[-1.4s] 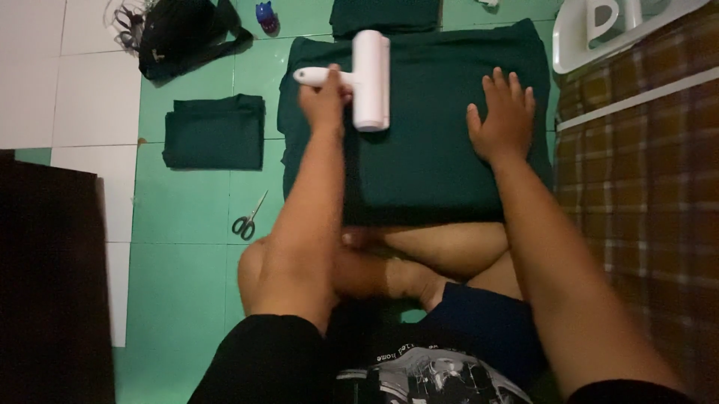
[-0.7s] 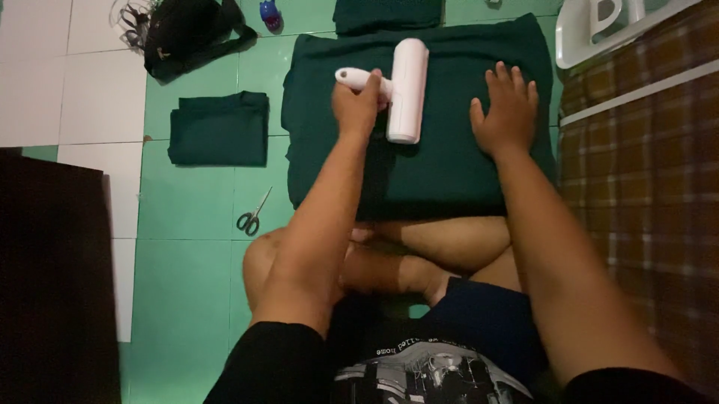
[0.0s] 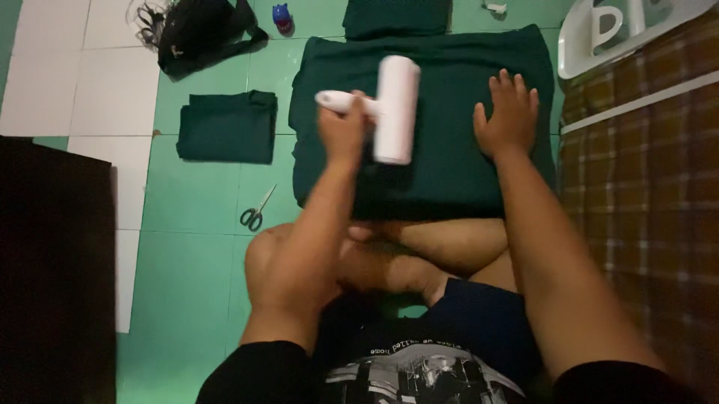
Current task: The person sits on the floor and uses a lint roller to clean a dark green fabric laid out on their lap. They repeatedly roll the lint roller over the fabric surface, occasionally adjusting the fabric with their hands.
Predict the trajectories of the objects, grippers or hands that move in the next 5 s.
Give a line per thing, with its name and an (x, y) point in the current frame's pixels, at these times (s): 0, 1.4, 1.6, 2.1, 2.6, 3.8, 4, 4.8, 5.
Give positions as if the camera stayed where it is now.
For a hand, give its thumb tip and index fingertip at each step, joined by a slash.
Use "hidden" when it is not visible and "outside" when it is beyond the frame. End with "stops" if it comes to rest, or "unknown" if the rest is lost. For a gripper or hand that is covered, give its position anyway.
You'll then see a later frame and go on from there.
white lint roller: (389, 109) (330, 114) (290, 120) (407, 124) (304, 122) (402, 146) (369, 150) (392, 152) (351, 156)
left hand: (358, 95)/(351, 99) (300, 103)/(299, 107) (254, 111)/(257, 117) (378, 108)/(376, 112) (267, 117)/(268, 125) (373, 132)/(369, 137) (341, 138)/(339, 142) (364, 137)/(360, 141) (323, 146)/(318, 149)

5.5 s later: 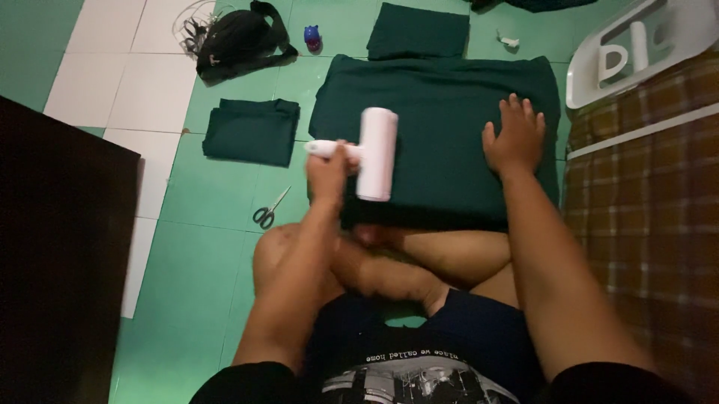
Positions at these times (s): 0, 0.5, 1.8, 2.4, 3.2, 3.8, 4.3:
white lint roller: (370, 154) (321, 164) (411, 172) (303, 165) (300, 175) (384, 168) (344, 145)
left hand: (339, 144)/(337, 147) (291, 155)/(288, 159) (386, 155)/(381, 158) (271, 158)/(270, 163) (268, 169)/(268, 174) (358, 152)/(356, 156) (310, 136)/(310, 141)

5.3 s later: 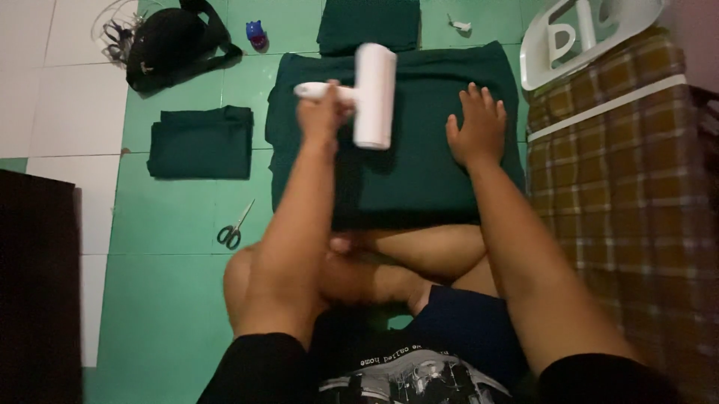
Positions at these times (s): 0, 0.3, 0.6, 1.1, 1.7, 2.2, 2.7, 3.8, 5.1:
white lint roller: (366, 97) (346, 77) (303, 75) (337, 127) (387, 88) (248, 119) (316, 187) (217, 238) (205, 244)
left hand: (335, 85)/(335, 93) (322, 63)/(319, 68) (260, 66)/(260, 70) (306, 113)/(305, 116) (359, 70)/(360, 78) (198, 124)/(213, 131) (281, 169)/(288, 172) (197, 252)/(211, 259) (263, 187)/(255, 185)
right hand: (452, 116)/(462, 95) (454, 118)/(464, 94) (456, 119)/(466, 95) (456, 115)/(466, 92) (454, 121)/(466, 98) (459, 127)/(470, 97) (445, 166)/(456, 131) (514, 184)/(516, 184) (513, 175)/(516, 173)

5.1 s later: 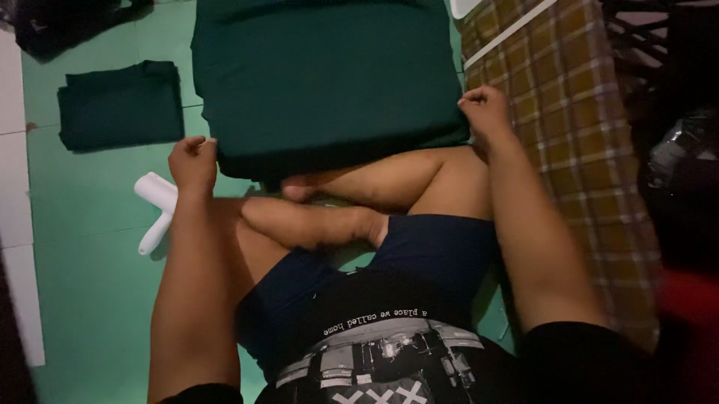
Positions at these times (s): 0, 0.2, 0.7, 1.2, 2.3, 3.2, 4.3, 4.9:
large dark green fabric: (331, 74) (330, 78) (338, 74) (332, 76) (342, 87) (353, 91) (354, 75) (346, 74)
left hand: (212, 141)/(203, 140) (213, 144)/(215, 146) (203, 130)/(205, 125) (193, 127)/(196, 132) (175, 14)/(182, 23) (203, 25)/(208, 36) (238, 136)/(231, 135) (221, 159)/(218, 159)
right hand: (458, 101)/(461, 99) (455, 107)/(462, 108) (471, 90)/(472, 87) (464, 84)/(470, 91) outside (465, 9)/(467, 12) (475, 102)/(489, 92) (479, 115)/(489, 105)

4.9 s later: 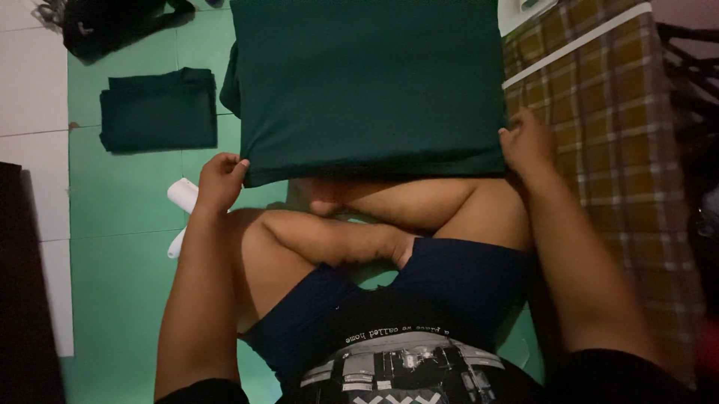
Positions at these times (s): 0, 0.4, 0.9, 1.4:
white lint roller: (184, 202) (184, 202) (186, 201) (296, 87)
left hand: (244, 160)/(242, 160) (198, 222)/(171, 212) (191, 219)/(186, 228) (326, 121)/(318, 108)
right hand: (501, 131)/(513, 121) (414, 135)/(430, 96) (415, 133)/(429, 95) (383, 132)/(380, 106)

